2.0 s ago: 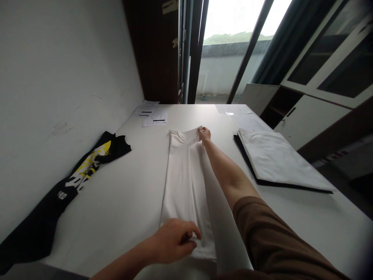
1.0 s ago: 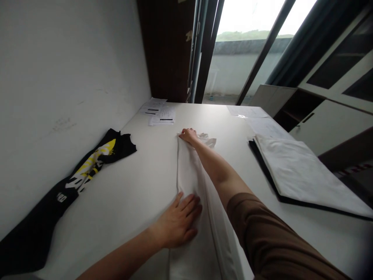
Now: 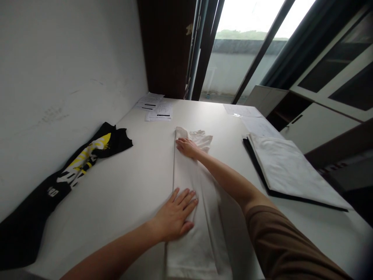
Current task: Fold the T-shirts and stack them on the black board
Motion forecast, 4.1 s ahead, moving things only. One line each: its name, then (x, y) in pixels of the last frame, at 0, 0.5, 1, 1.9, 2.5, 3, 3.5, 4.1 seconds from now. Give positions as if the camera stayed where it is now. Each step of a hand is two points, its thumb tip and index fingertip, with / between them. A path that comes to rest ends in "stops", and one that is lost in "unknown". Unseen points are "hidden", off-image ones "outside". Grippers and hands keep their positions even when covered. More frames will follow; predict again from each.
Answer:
left hand: (194, 226)/(199, 202) (195, 226)/(199, 202) (192, 223)/(198, 200) (207, 274)/(220, 240) unknown
right hand: (178, 146)/(176, 142) (172, 137)/(174, 131) (185, 132)/(185, 127) (207, 140)/(210, 139) unknown

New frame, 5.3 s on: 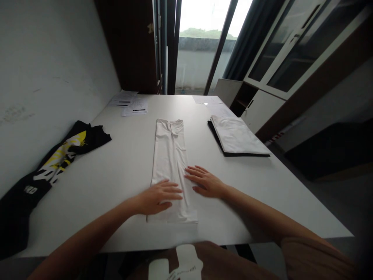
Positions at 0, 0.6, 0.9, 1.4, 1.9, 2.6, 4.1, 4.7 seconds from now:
white T-shirt: (171, 162) (171, 164) (172, 164) (175, 168) (178, 190) (171, 165) (174, 158) (174, 158)
left hand: (170, 203)/(183, 201) (149, 209)/(162, 194) (154, 203)/(167, 199) (159, 214)/(169, 211) (149, 185)/(159, 193) (158, 137)/(160, 141) (162, 145)/(160, 138) (173, 166)/(175, 154)
right hand: (194, 189)/(184, 176) (190, 214)/(176, 206) (187, 210)/(175, 204) (193, 215)/(181, 214) unknown

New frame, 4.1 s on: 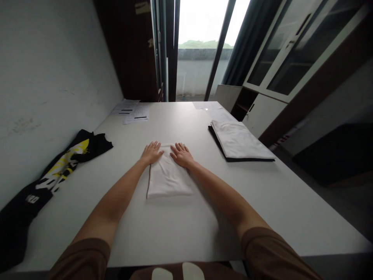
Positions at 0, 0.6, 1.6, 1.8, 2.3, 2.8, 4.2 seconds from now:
left hand: (163, 151)/(161, 144) (174, 172)/(176, 160) (159, 177)/(157, 163) (156, 173)/(155, 161) (156, 176)/(157, 163) (163, 183)/(169, 170) (172, 156)/(172, 147)
right hand: (171, 153)/(172, 146) (175, 149)/(177, 142) (178, 156)/(179, 147) (182, 156)/(182, 147) (170, 172)/(168, 158) (173, 165)/(174, 153) (178, 153)/(181, 145)

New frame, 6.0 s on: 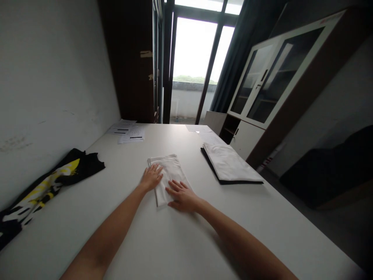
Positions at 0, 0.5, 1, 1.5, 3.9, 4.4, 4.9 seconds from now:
white T-shirt: (168, 177) (169, 178) (169, 178) (169, 180) (170, 179) (173, 177) (220, 156)
left hand: (161, 174)/(162, 168) (154, 171)/(155, 165) (154, 171)/(155, 165) (164, 176)/(166, 169) (157, 163)/(158, 161) (156, 164)/(156, 160) (162, 168)/(161, 161)
right hand: (169, 207)/(165, 188) (164, 226)/(153, 209) (173, 195)/(171, 198) (180, 191)/(180, 195) (166, 171)/(168, 173) (172, 167)/(170, 169) (223, 147)/(219, 148)

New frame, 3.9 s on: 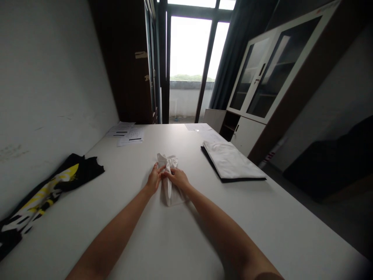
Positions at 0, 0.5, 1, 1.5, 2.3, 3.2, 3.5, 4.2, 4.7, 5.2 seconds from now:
white T-shirt: (171, 180) (174, 179) (221, 155) (228, 159) stops
black T-shirt with yellow and white print: (40, 198) (40, 198) (40, 198) (40, 198) (40, 198) (40, 198) (40, 198) (42, 205) (87, 192) (160, 182)
left hand: (157, 165)/(158, 162) (156, 166)/(155, 162) (162, 170)/(161, 163) (164, 171)/(161, 163) (166, 173)/(163, 164) (167, 174)/(165, 164) (165, 175)/(164, 164) (79, 185)/(75, 181) (126, 174)/(125, 177) (168, 171)/(171, 168)
right hand: (166, 172)/(168, 174) (172, 168)/(170, 170) (223, 145)/(219, 146) (232, 155)/(232, 157) (216, 157)/(214, 153) (235, 151)/(236, 147) unknown

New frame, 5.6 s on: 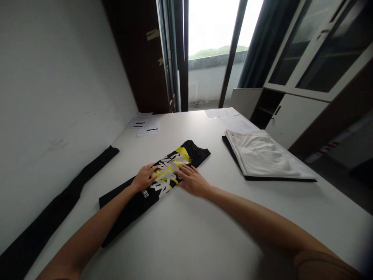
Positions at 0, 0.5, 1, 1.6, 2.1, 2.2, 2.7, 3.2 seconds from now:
black T-shirt with yellow and white print: (160, 180) (161, 181) (177, 196) (178, 189) (173, 187) (174, 187) (173, 172) (174, 170)
left hand: (156, 176)/(159, 167) (156, 171)/(157, 167) (180, 184)/(184, 182) (159, 161)/(159, 162) (167, 166)/(168, 161) (167, 166)/(167, 159) (161, 165)/(160, 162) (169, 175)/(167, 171)
right hand: (181, 182)/(176, 171) (173, 163)/(174, 163) (193, 146)/(194, 147) (203, 151)/(202, 151) (182, 161)/(183, 156) (188, 156)/(188, 154) (211, 143)/(212, 142) (196, 153)/(195, 153)

